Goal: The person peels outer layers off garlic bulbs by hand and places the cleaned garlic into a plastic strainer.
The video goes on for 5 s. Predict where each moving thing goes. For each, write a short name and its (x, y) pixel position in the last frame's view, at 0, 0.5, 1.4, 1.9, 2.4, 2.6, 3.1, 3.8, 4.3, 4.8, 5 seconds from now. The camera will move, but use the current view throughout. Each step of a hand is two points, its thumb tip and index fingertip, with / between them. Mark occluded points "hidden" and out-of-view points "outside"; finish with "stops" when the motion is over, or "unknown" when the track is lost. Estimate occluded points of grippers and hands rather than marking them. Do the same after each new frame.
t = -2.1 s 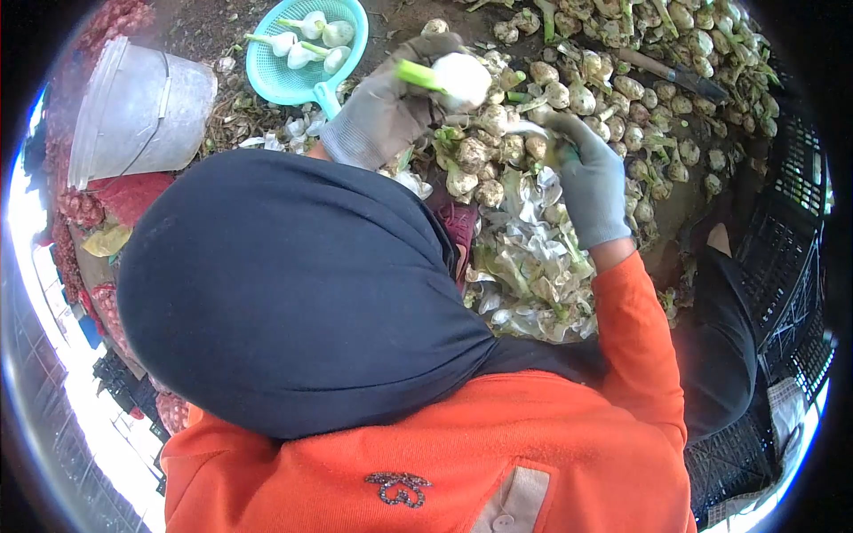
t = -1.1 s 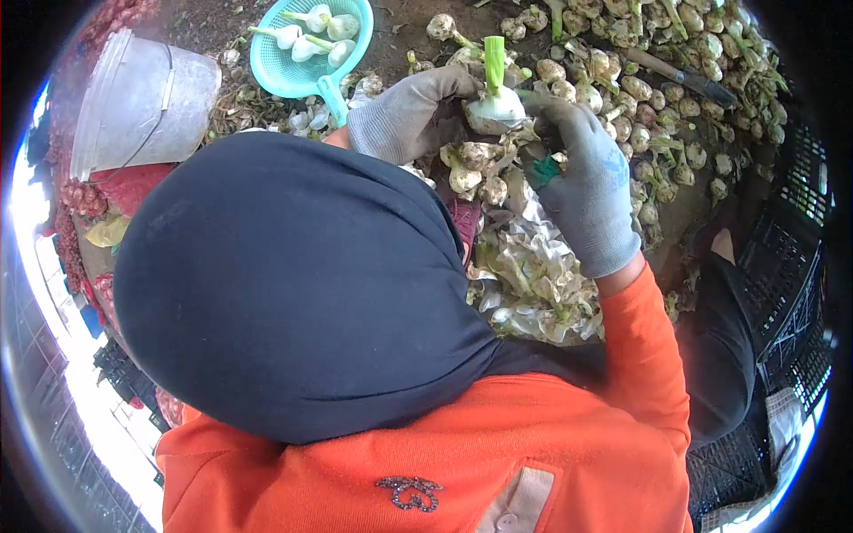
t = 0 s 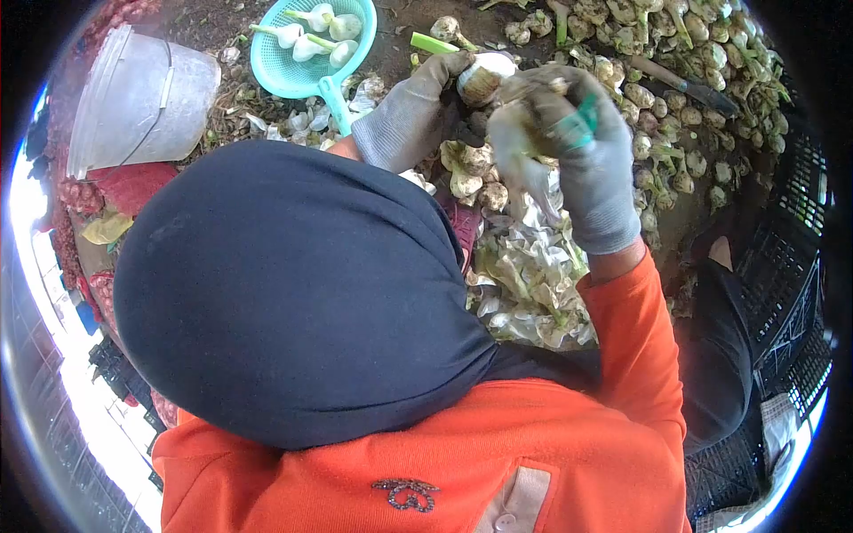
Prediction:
garlic bulb with thin green stem: (485, 80) (463, 72) (437, 126) hidden (576, 382) (606, 409) (579, 343) (583, 345) (584, 433) (580, 326) (589, 320)
garlic bulb with green stem: hidden hidden (481, 70) hidden (665, 483) (688, 510) (681, 391) (682, 409) (674, 421) (655, 369) (657, 381)
left hand: (466, 56)/(504, 71) (433, 52)/(472, 64) (455, 71)/(469, 80) unknown
right hand: (536, 94)/(527, 84) (499, 246)/(483, 224) (521, 84)/(527, 72) unknown

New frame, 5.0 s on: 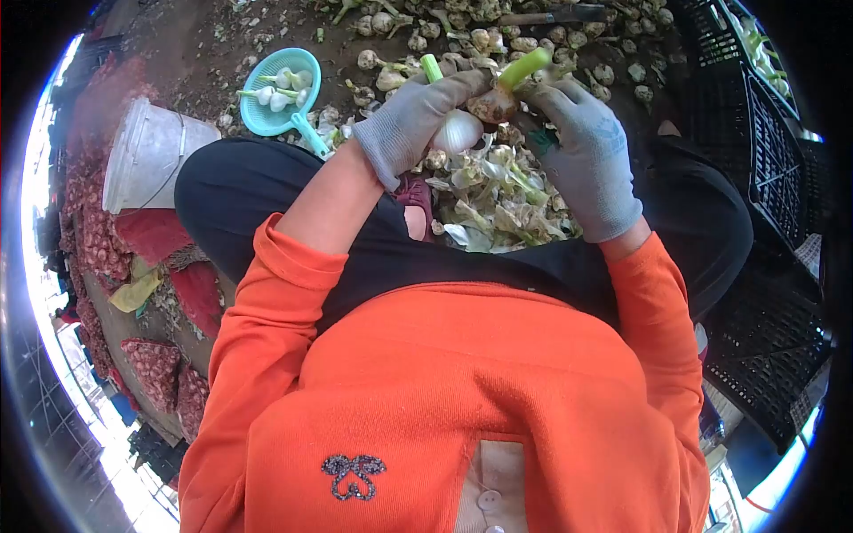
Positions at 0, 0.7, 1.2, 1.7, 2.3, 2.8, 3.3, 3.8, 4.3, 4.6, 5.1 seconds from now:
garlic bulb with thin green stem: (456, 131) (468, 156) (453, 129) (406, 97) (432, 93) (187, 111) (278, 114) (282, 111) stops
garlic bulb with green stem: (494, 104) (518, 106) (475, 72) (417, 32) (446, 17) (173, 88) (275, 97) stops
large garlic bulb with thick stem: (389, 80) (389, 80) (389, 80) (389, 80) (389, 80) (389, 80) (389, 80) (389, 80) (384, 77) (381, 75) (386, 62)
left hand: (475, 83)/(493, 85) (473, 76)/(519, 96) (439, 52)/(489, 67) (376, 26)/(442, 30) (467, 45)/outside (160, 95)/(180, 82) (271, 98)/(266, 101) (307, 66)/(304, 66) (357, 70)/(360, 74) (355, 78)/(359, 82) (371, 37)/(393, 53)
right hand: (524, 122)/(526, 100) (581, 88)/(567, 71) (529, 158)/(529, 151) (521, 187)/(515, 180) (522, 143)/(521, 122) (544, 158)/(544, 145) (517, 133)/(523, 127) (402, 64)/(388, 53) (396, 73)/(382, 61) (387, 67)/(381, 62) (389, 62)/(404, 57)

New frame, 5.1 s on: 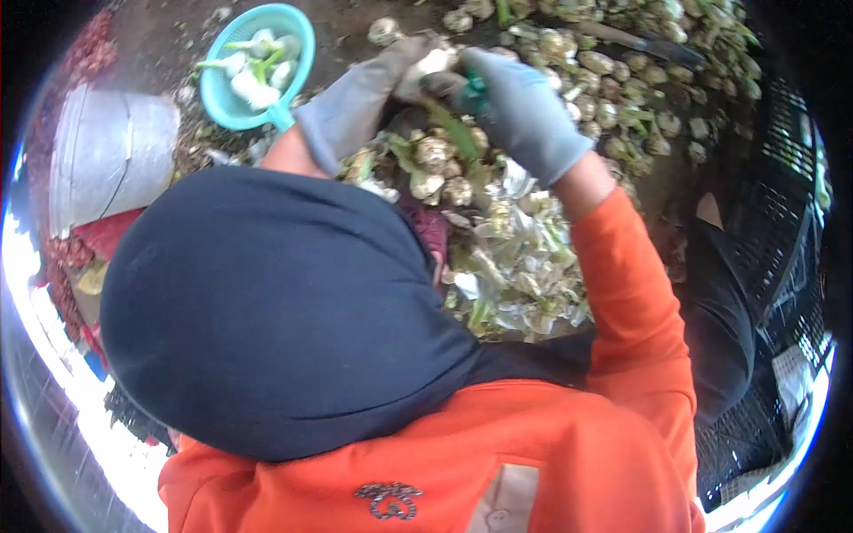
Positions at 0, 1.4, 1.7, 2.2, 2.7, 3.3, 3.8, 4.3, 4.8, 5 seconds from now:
large garlic bulb with thick stem: (429, 73) (442, 84) (442, 82) (434, 78) (469, 119) (472, 115) (450, 72) (420, 64) (482, 136) (713, 88)
left hand: (419, 36)/(449, 67) (453, 113)/(470, 53) (422, 54)/(464, 52) (367, 48)/(414, 48) (455, 117)/(490, 98) (441, 112)/(477, 93) (419, 57)/(453, 65) (393, 32)/(440, 55) (499, 147)/(494, 98) (479, 102)/(479, 88)
right hand: (440, 86)/(461, 73) (510, 89)/(491, 87) (543, 98)/(543, 79) (516, 258)/(515, 209) (510, 148)/(505, 127) (517, 129)/(511, 91) (463, 146)/(456, 129) (476, 249)/(464, 225) (563, 142)/(560, 131) (743, 132)/(736, 119)

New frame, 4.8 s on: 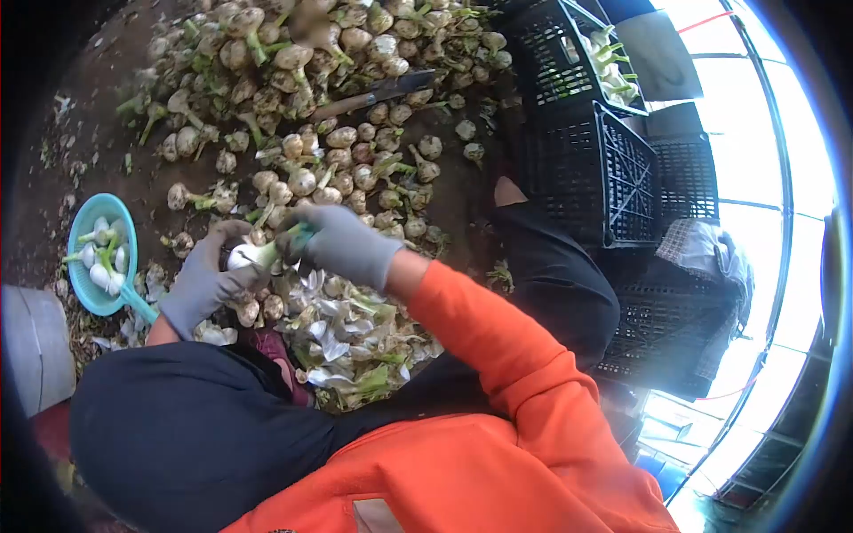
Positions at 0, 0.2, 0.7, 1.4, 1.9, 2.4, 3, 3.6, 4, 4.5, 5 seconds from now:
large garlic bulb with thick stem: (248, 263) (417, 98) hidden hidden hidden hidden hidden hidden hidden hidden hidden
large garlic bulb with thick stem: hidden hidden (315, 120) (303, 166) (221, 249) (217, 264) (215, 250) (223, 239) (232, 256) (221, 253) (228, 257)
left hand: (253, 268)/(243, 230) (230, 242)/(233, 227) (221, 247)/(232, 241) (212, 236)/(232, 239) (209, 227)/(225, 220) (206, 240)/(235, 238) (203, 260)/(220, 221) (224, 265)/(220, 214) (220, 271)/(235, 236) (190, 251)/(224, 231) (201, 237)/(226, 231)
right hand: (289, 240)/(293, 230) (457, 113)/(448, 108) (331, 132)/(312, 118) (307, 158)/(316, 149) (241, 244)/(248, 237) (243, 263)/(243, 250) (235, 258)/(243, 264) (252, 240)/(245, 235) (275, 215)/(277, 206) (272, 272)/(252, 254) (255, 278)/(248, 270)

